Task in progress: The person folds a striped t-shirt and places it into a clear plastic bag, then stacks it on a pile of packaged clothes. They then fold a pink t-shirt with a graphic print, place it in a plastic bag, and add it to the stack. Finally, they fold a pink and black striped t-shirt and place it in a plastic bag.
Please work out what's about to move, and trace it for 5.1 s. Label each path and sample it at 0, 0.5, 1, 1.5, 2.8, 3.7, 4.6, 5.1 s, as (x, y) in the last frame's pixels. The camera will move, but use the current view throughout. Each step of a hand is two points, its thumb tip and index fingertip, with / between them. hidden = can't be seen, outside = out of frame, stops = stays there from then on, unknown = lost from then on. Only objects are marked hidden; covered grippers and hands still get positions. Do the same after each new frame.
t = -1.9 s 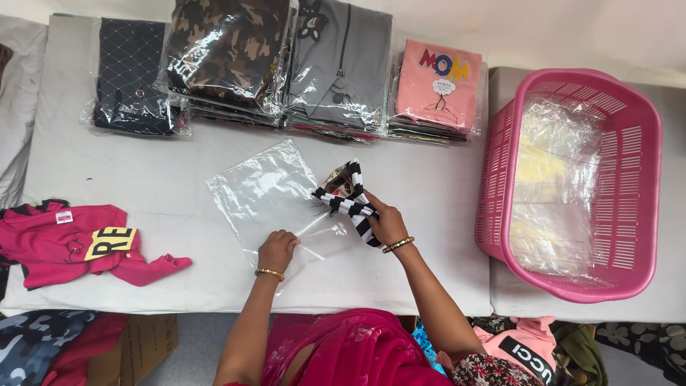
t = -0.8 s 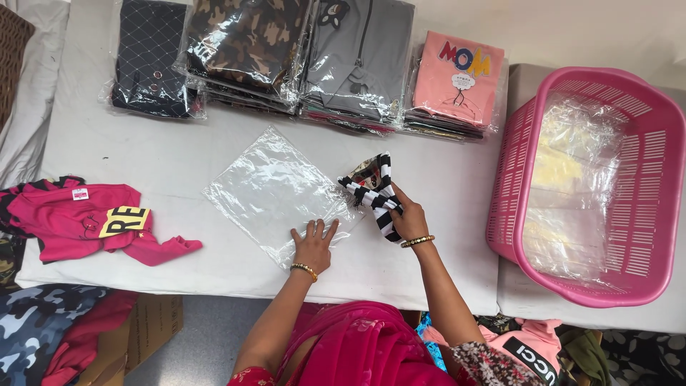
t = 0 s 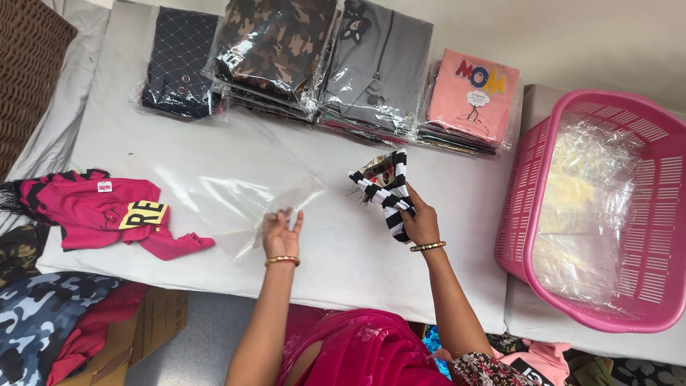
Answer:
black and white striped t-shirt: (385, 190) (341, 201) (369, 203) (375, 201) (311, 247) (335, 206) (340, 200) (334, 210)
clear plastic bag: (241, 193) (329, 182) (333, 195) (331, 193) (302, 188) (320, 190) (333, 202) (327, 202)
left hand: (280, 215)/(276, 216) (348, 260)/(350, 261) (302, 233)/(319, 217) (319, 240)/(323, 221) (330, 239)/(336, 223) (350, 243)/(377, 219) (348, 257)/(367, 245) (351, 260)/(363, 245)
right hand: (400, 211)/(406, 181) (362, 214)/(354, 184) (389, 220)/(388, 191) (394, 220)/(395, 189) (347, 260)/(335, 227) (359, 232)/(358, 207) (348, 243)/(348, 212) (334, 255)/(324, 232)

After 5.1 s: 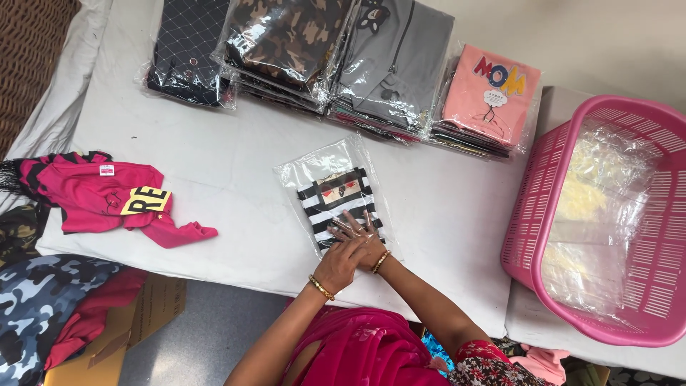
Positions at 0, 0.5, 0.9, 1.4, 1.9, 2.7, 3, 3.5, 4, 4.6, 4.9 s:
black and white striped t-shirt: (340, 208) (341, 195) (342, 189) (338, 187) (332, 194) (331, 189) (334, 189) (344, 187) (349, 211) (392, 205) (505, 120)
clear plastic bag: (333, 199) (341, 205) (342, 206) (339, 204) (337, 207) (339, 206) (339, 205) (343, 187) (348, 211) (389, 205) (503, 118)
left hand: (354, 260)/(368, 245) (354, 321)/(367, 297) (350, 323)/(366, 299) (351, 324)/(367, 301) (352, 324)/(369, 302) (328, 260)/(332, 248) (315, 242)/(311, 240) (302, 219)/(304, 229) (312, 250)/(300, 239) (346, 223)/(344, 211) (447, 133)/(446, 118)
right hand: (338, 253)/(328, 230) (338, 238)/(330, 213) (335, 229)/(336, 202) (327, 218)/(325, 193) (316, 222)/(318, 197) (423, 224)/(422, 217) (386, 203)/(391, 203) (396, 197)/(399, 210) (395, 237)/(401, 225) (432, 229)/(432, 217) (547, 159)/(565, 147)

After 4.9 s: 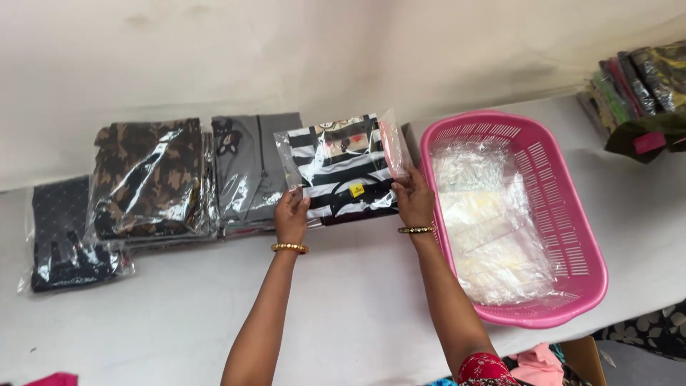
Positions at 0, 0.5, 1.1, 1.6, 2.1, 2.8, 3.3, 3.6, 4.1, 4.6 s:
black and white striped t-shirt: (343, 170) (354, 153) (347, 156) (348, 157) (348, 161) (346, 154) (348, 153) (349, 155) (348, 148) (348, 148)
clear plastic bag: (343, 168) (353, 155) (349, 158) (350, 159) (350, 163) (349, 155) (350, 154) (350, 156) (349, 148) (349, 148)
pink t-shirt with yellow graphic print: (51, 381) hidden hidden hidden hidden hidden hidden hidden hidden outside
left hand: (309, 199)/(303, 187) (325, 180)/(307, 158) (349, 169)/(345, 147) (349, 169)/(345, 147) (358, 192)/(354, 175) (356, 188)/(354, 166) (362, 201)/(359, 167) (354, 209)/(360, 169) (348, 234)/(350, 204) outside
right hand: (392, 185)/(400, 170) (398, 170)/(405, 149) (351, 163)/(351, 142) (352, 163)/(352, 143) (330, 156)/(327, 136) (358, 155)/(366, 137) (383, 201)/(399, 198) (377, 200)/(392, 191) (360, 235)/(369, 216) (334, 274)/(331, 252)

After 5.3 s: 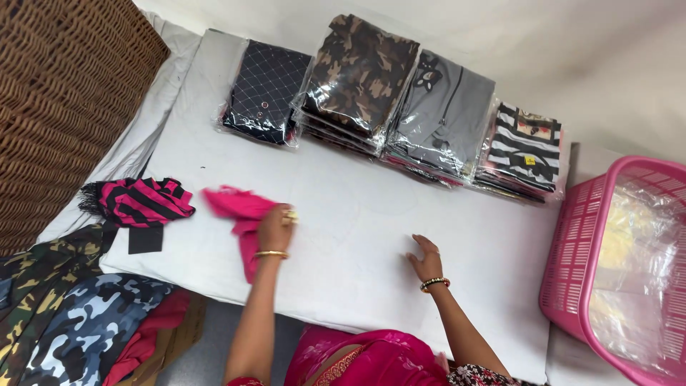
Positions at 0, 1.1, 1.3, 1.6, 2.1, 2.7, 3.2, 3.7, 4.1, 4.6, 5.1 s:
pink t-shirt with yellow graphic print: (248, 220) (399, 248) (392, 253) (387, 247) (479, 256) (523, 316) (446, 265) (421, 284) (417, 248) (404, 235) (409, 240)
left hand: (291, 218)/(289, 207) (385, 256)/(386, 256) (381, 273)/(380, 264) (425, 274)/(434, 251) (516, 254)/(509, 244) (562, 339)/(595, 338) (534, 301)/(545, 292) (344, 253)/(341, 245) (387, 155)/(383, 123) (345, 293)/(322, 267) (345, 304)/(333, 264)
right hand: (407, 254)/(413, 234) (464, 256)/(466, 254) (457, 264)/(463, 256) (429, 267)/(435, 262) (503, 269)/(514, 258) (527, 290)/(520, 283) (475, 257)/(482, 238) (548, 312)/(548, 315) (523, 254)/(531, 239) (478, 297)/(503, 287) (492, 299)/(494, 288)

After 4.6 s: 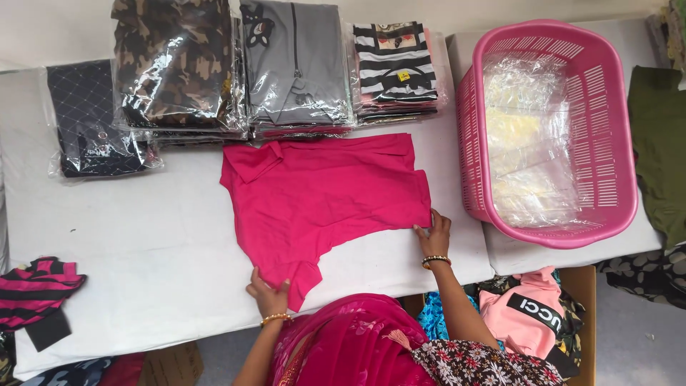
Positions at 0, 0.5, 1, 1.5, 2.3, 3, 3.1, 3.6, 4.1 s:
left hand: (288, 281)/(254, 267) (291, 291)/(262, 260) (269, 289)/(254, 266) (254, 231)/(242, 219) (233, 238)/(226, 242) (221, 234)/(218, 239) (218, 230)/(215, 235) (230, 258)/(224, 256) (258, 224)/(258, 217)
right hand: (414, 227)/(432, 208) (427, 222)/(424, 212) (440, 231)/(432, 229) (415, 235)/(424, 208) (434, 204)/(436, 202) (442, 194)/(442, 188) (449, 185)/(450, 180) (429, 214)/(430, 208) (411, 213)/(415, 200)

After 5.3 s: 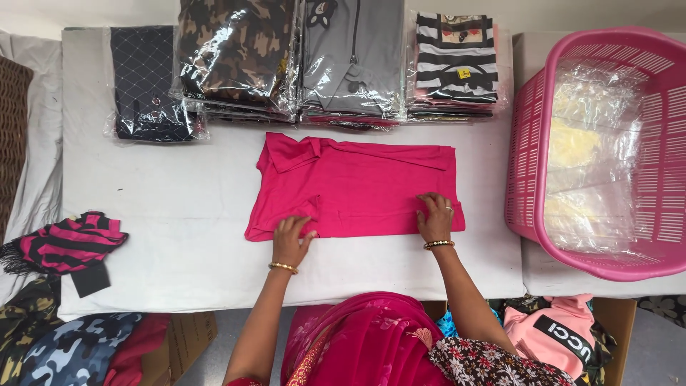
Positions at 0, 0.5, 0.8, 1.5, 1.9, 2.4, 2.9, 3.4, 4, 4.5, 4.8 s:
pink t-shirt with yellow graphic print: (356, 188) (359, 191) (359, 195) (348, 203) (357, 200) (359, 197) (358, 198) (356, 197) (356, 192) (349, 190) (345, 191)
left hand: (314, 232)/(309, 217) (286, 171)/(283, 150) (285, 180)/(283, 167) (253, 185)/(261, 172) (251, 166)/(245, 175) (252, 162)/(240, 160) (271, 163)/(265, 177) (276, 169)/(255, 152) (279, 198)/(257, 166) (265, 180)/(269, 169) (262, 164)/(267, 151)
right hand: (418, 212)/(419, 194) (441, 186)/(443, 159) (449, 170)/(455, 152) (438, 164)/(440, 146) (457, 158)/(463, 155) (461, 160)/(468, 149) (450, 182)/(450, 169) (455, 184)/(452, 178) (443, 188)/(443, 175) (364, 210)/(358, 199) (324, 227)/(313, 221)

